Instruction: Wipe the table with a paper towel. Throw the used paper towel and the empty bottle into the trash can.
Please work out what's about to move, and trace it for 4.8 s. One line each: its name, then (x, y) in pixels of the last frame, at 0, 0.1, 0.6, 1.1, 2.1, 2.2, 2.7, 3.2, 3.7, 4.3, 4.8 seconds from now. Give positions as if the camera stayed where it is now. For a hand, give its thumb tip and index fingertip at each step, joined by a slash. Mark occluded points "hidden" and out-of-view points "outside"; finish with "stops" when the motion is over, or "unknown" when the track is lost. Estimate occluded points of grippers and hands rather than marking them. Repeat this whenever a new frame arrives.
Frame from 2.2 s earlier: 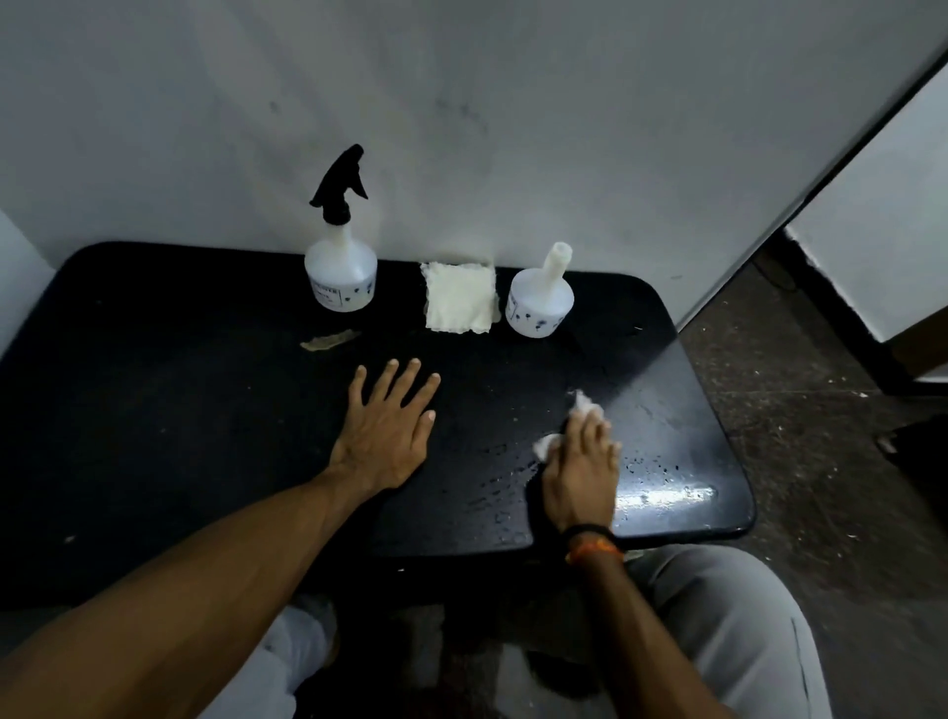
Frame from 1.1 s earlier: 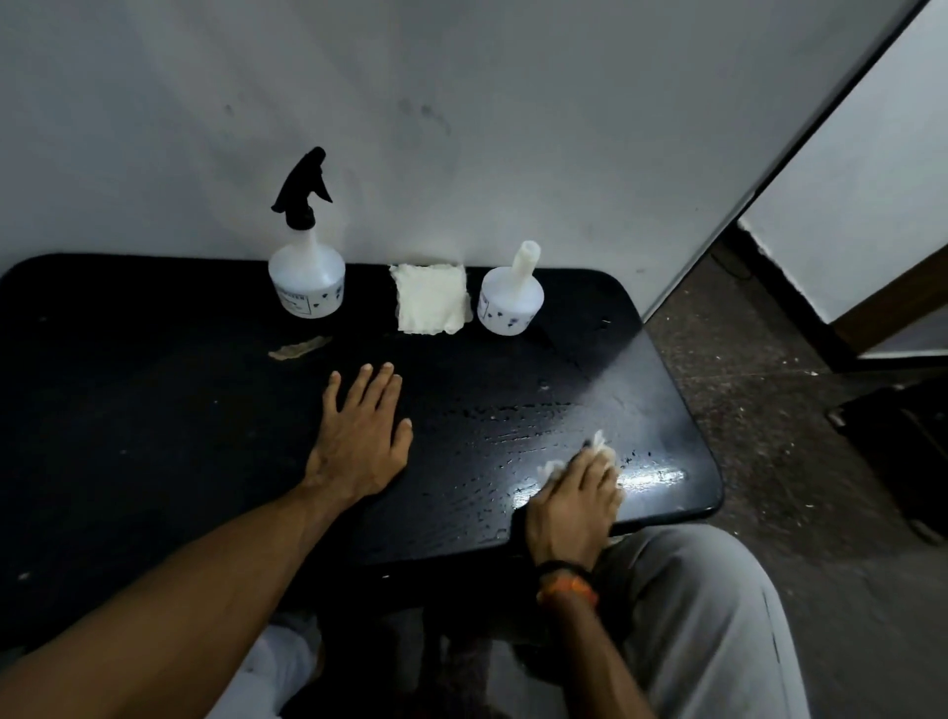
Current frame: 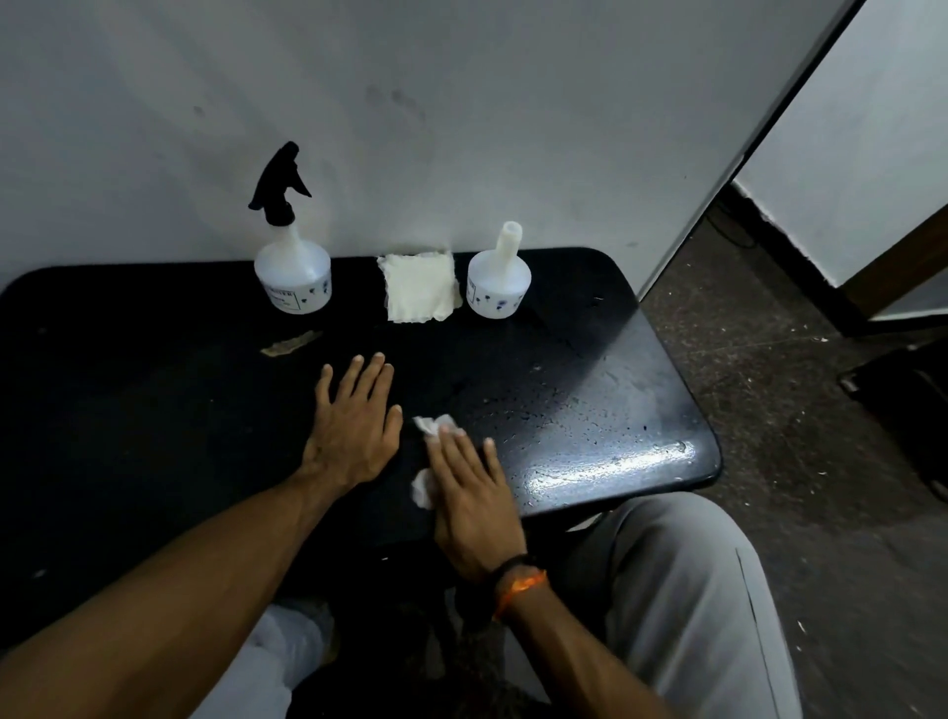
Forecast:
crumpled white paper towel: (432, 445) (486, 432) (419, 409) (478, 432) (683, 503) (690, 514) (659, 568) (626, 604) stops
left hand: (395, 405)/(382, 366) (394, 404)/(383, 364) (386, 402)/(382, 364) (417, 424)/(410, 389) (754, 500)/(760, 483) (754, 525)/(758, 502) (693, 562)/(685, 545) (706, 568)/(700, 549) (727, 502)/(729, 478) (515, 379)/(504, 344) (463, 313)/(455, 280)
right hand: (439, 492)/(435, 437) (488, 473)/(495, 419) (419, 465)/(419, 417) (499, 435)/(489, 422) (738, 516)/(745, 526) (739, 532)/(742, 530) (710, 573)/(706, 573) (721, 590)/(719, 587) (727, 527)/(720, 520) (598, 407)/(595, 404) (505, 304)/(529, 292)

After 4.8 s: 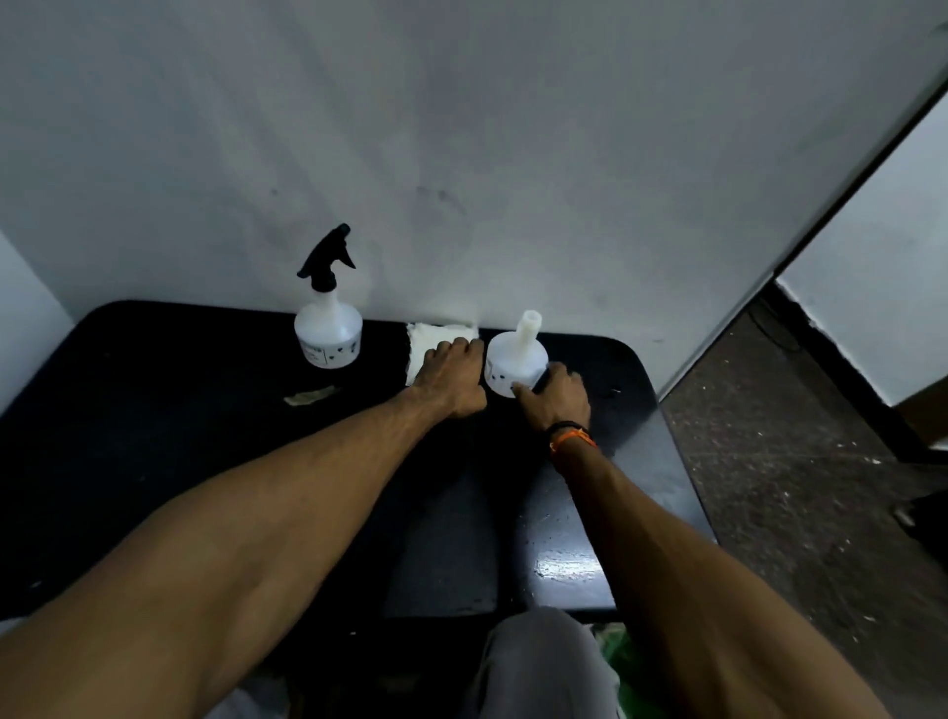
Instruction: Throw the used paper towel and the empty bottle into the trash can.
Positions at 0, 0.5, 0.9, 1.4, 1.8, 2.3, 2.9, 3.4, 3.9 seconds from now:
white bottle without nozzle: (517, 359) (509, 361) (549, 415) (734, 563) (780, 683) outside outside stops
left hand: (474, 390)/(472, 357) (470, 380)/(462, 354) (523, 417)/(512, 389) (687, 548)/(676, 498) (778, 676)/(766, 627) (687, 707)/(680, 675) (703, 713)/(697, 679) (719, 681)/(722, 654) (595, 522)/(605, 485)
right hand: (516, 387)/(543, 377) (500, 358)/(531, 348) (547, 402)/(567, 391) (747, 547)/(759, 545) (801, 680)/(828, 675) (713, 713)/(731, 715) outside (726, 653)/(750, 668) (648, 524)/(662, 504)

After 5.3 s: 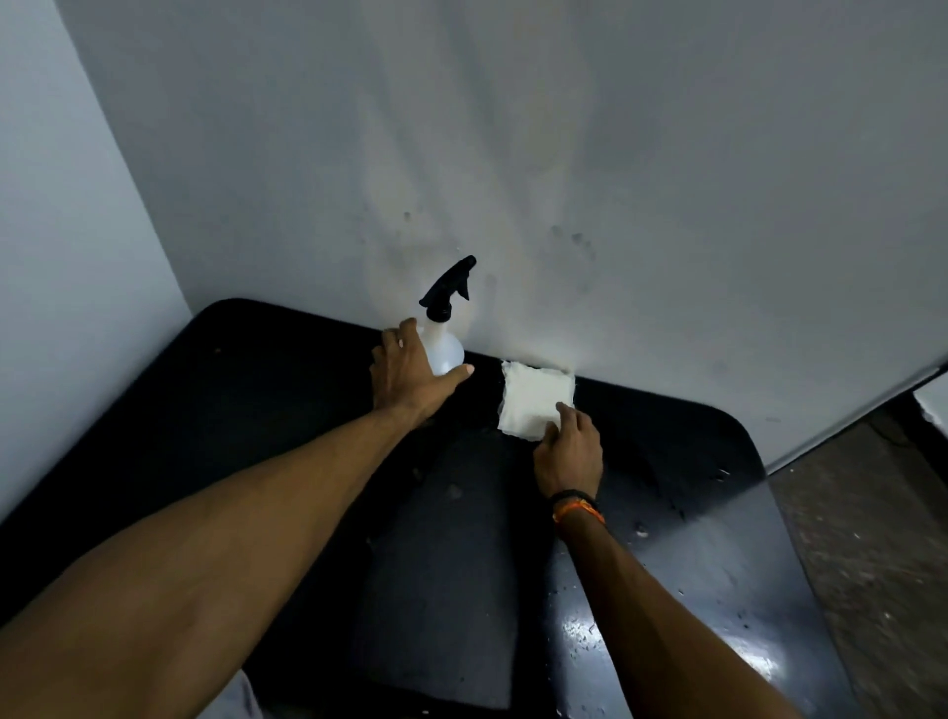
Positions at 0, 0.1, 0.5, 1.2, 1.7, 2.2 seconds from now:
spray bottle with black trigger: (438, 336) (439, 337) (447, 343) (464, 350) stops
left hand: (473, 371)/(414, 326) (478, 371)/(418, 330) (467, 384)/(430, 339) (483, 391)/(456, 345) (483, 398)/(440, 338) (475, 395)/(439, 339)
right hand: (552, 429)/(561, 408) (551, 429)/(560, 408) (535, 429)/(550, 409) (572, 434)/(574, 418) (556, 432)/(571, 427) (542, 430)/(546, 404)

